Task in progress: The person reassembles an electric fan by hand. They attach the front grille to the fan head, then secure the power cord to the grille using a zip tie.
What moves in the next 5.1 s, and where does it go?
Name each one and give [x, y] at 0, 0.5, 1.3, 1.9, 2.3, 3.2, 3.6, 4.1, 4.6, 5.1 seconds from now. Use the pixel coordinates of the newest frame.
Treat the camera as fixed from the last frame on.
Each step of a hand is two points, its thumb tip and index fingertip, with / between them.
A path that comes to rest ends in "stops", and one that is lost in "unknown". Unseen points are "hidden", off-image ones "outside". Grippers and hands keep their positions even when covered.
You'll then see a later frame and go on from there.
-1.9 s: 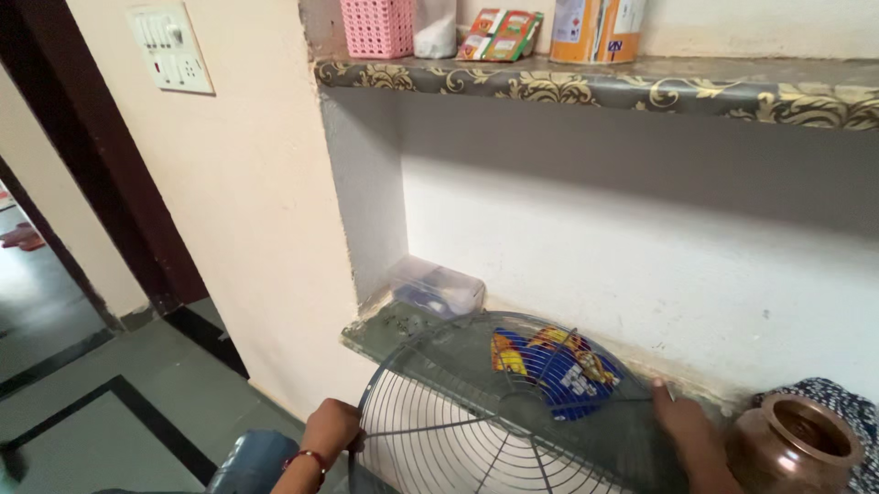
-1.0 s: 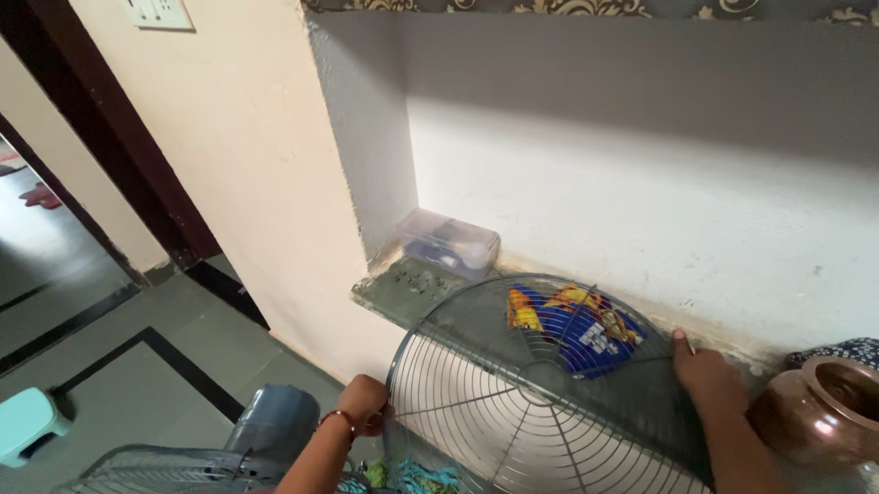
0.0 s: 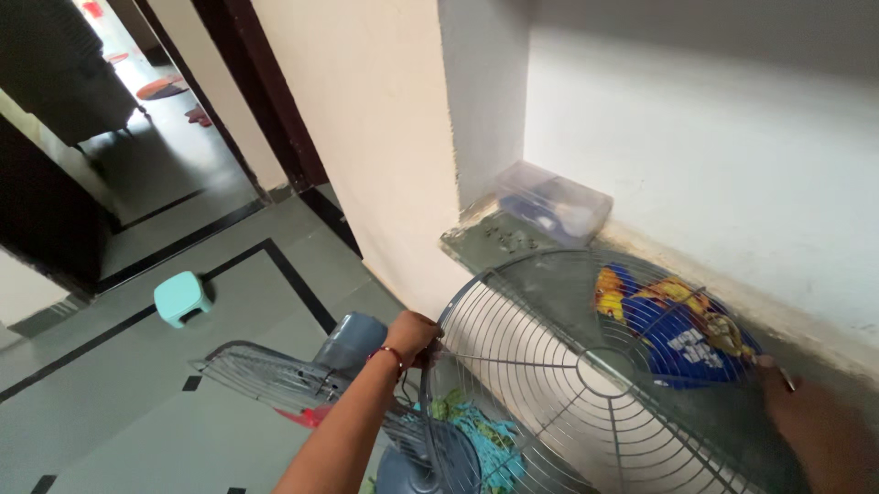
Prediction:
round wire front fan grille: [604, 373] [604, 379] [609, 384] [612, 398] stops
green-handled screwdriver: [788, 381] [802, 394] [702, 386] [581, 375] [548, 351] [464, 355] [442, 367] [457, 389] [539, 391] [535, 448]
left hand: [441, 329]/[441, 332] [444, 348]/[447, 354] [452, 320]/[437, 320] [589, 372]/[590, 371] [545, 366]/[545, 363] [465, 361]/[477, 348] [457, 377]/[465, 351] [467, 394]/[478, 373] [504, 410]/[518, 422] [526, 411]/[541, 478]
right hand: [768, 361]/[796, 397] [783, 370]/[803, 413] [816, 359]/[846, 394] [628, 277]/[572, 292] [605, 316]/[582, 309] [547, 372]/[538, 356] [534, 384]/[519, 364] [507, 385]/[512, 369] [742, 346]/[623, 321] [677, 312]/[654, 369]

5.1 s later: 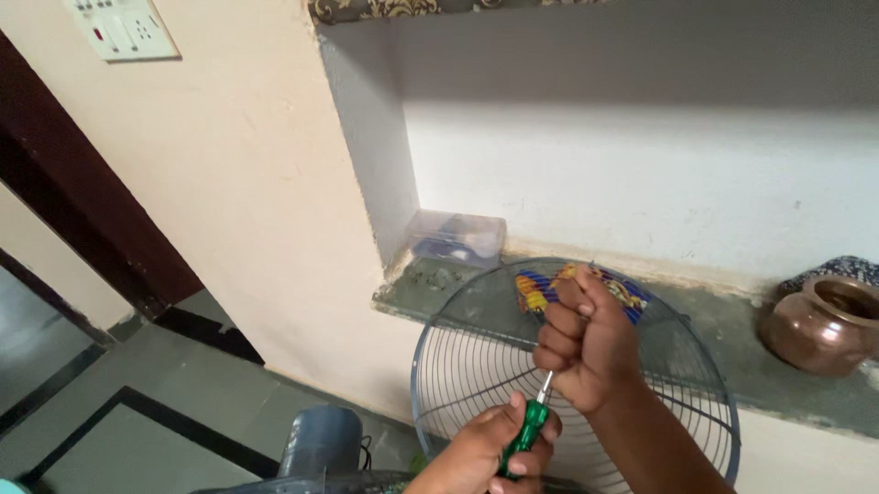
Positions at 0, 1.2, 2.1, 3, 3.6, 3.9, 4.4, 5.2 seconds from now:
green-handled screwdriver: [541, 401] [543, 340] [694, 312] stops
left hand: [514, 390]/[547, 435] [537, 352]/[544, 339] [525, 333]/[507, 327] [389, 294]/[422, 290] [322, 316]/[352, 312] [323, 315]/[347, 311] [374, 308]/[389, 305] [436, 319]/[452, 330]
right hand: [584, 268]/[588, 310] [550, 391]/[552, 361] [711, 340]/[717, 342] [445, 308]/[446, 301] [433, 285]/[435, 283] [435, 277]/[433, 281] [456, 238]/[452, 240] [776, 408]/[769, 425]

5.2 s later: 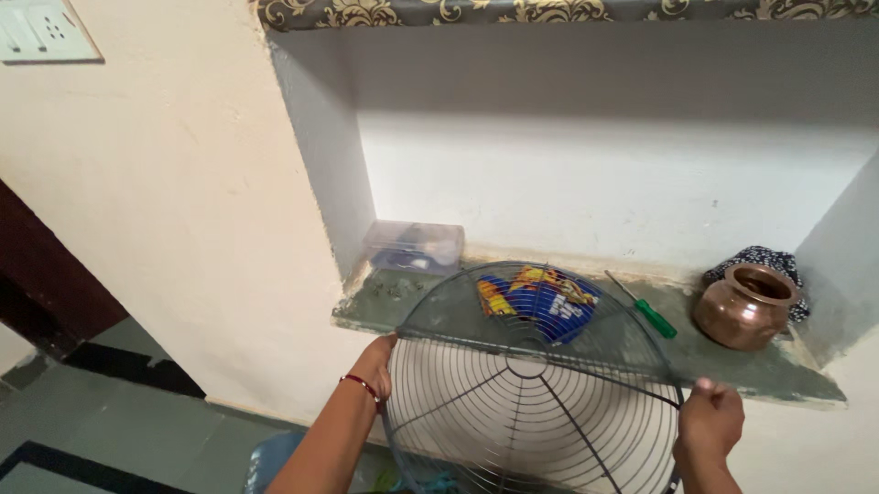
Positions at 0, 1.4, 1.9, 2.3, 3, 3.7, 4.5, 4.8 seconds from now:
round wire front fan grille: [527, 370] [529, 295] [401, 279] [325, 377] outside outside outside outside
small metal screw: hidden hidden hidden hidden hidden outside [465, 452] hidden
left hand: [396, 331]/[412, 340] [308, 272]/[327, 289] [26, 345]/[50, 350] outside outside outside outside outside
right hand: [702, 378]/[698, 394] [744, 299]/[739, 301] [643, 282]/[637, 288] [598, 325]/[590, 326] [503, 448]/[498, 448] outside [469, 449]/[468, 448] [450, 454]/[453, 453]

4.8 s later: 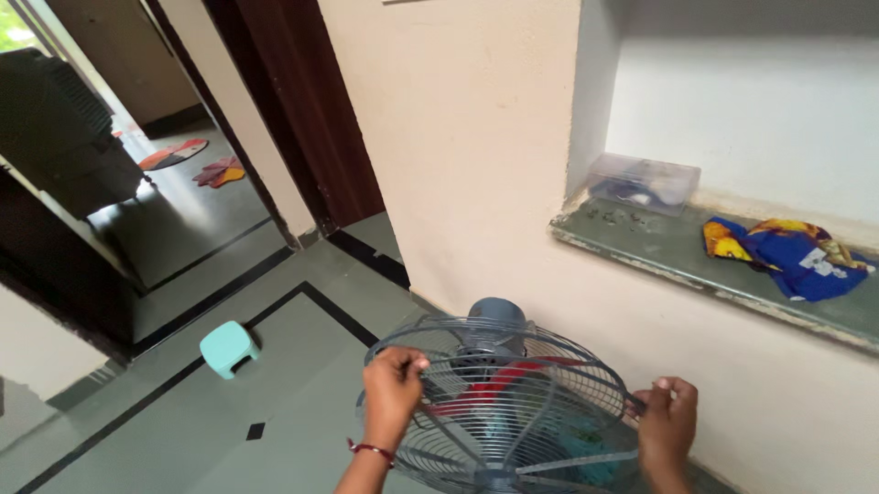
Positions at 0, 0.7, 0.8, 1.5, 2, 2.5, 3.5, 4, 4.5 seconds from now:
round wire front fan grille: [497, 432] [435, 404] [436, 404] [445, 402] [449, 396] [452, 393] [454, 388] [446, 387] [442, 386]
left hand: [421, 358]/[419, 355] [413, 356]/[418, 353] [413, 355]/[416, 351] [406, 349]/[409, 346] [411, 343]/[410, 337] [440, 335]/[442, 324] [438, 332]/[444, 331] [437, 341]/[447, 330] [437, 345]/[446, 333]
right hand: [662, 379]/[662, 383] [562, 363]/[560, 346] [544, 363]/[548, 355] [491, 347]/[489, 343] [495, 341]/[490, 334] [492, 336]/[491, 328] [494, 334]/[496, 328] [496, 347]/[489, 325] [486, 348]/[487, 327]

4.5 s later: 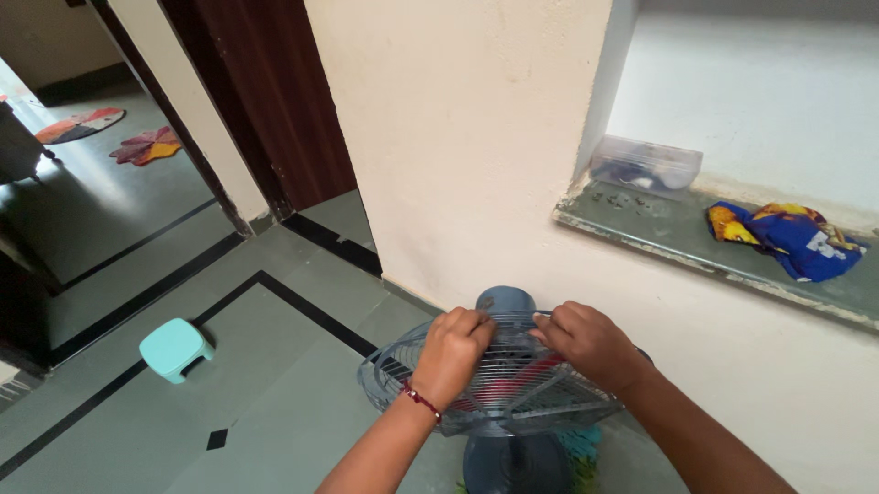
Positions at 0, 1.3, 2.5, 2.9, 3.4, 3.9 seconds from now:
round wire front fan grille: [492, 384] [501, 389] [505, 384] [504, 399] [493, 403] [488, 402]
left hand: [483, 340]/[492, 326] [489, 333]/[493, 328] [509, 334]/[508, 322] stops
right hand: [536, 340]/[536, 318] [540, 336]/[549, 332] [544, 340]/[541, 330] [543, 340]/[539, 323] [568, 328]/[556, 314] [547, 341]/[539, 340]

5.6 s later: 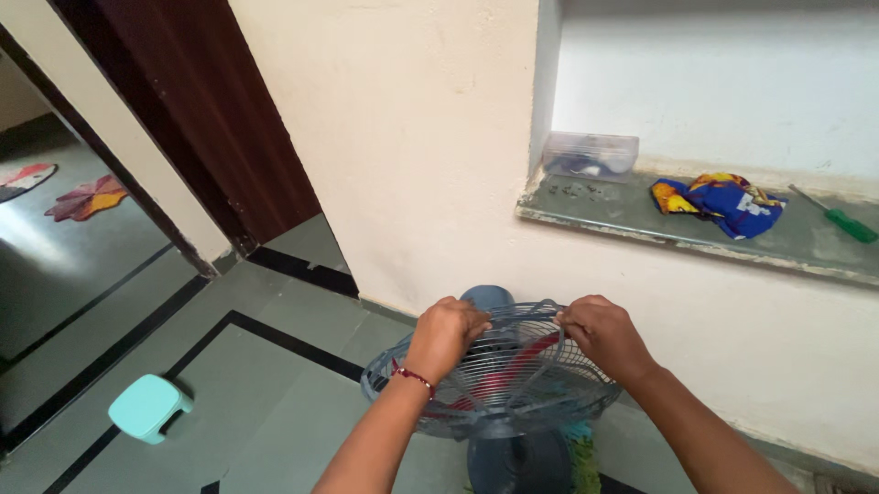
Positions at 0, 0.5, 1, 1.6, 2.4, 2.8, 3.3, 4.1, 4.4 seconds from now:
small metal screw: hidden hidden hidden [573, 345] [535, 327] [534, 322] [530, 319] stops
right hand: [560, 326]/[561, 322] [562, 326]/[563, 321] [562, 326]/[559, 319] [545, 331]/[541, 325] [506, 328]/[511, 321] [506, 326]/[510, 319] [502, 328]/[510, 306] [506, 325]/[508, 316] [501, 321]/[509, 314]

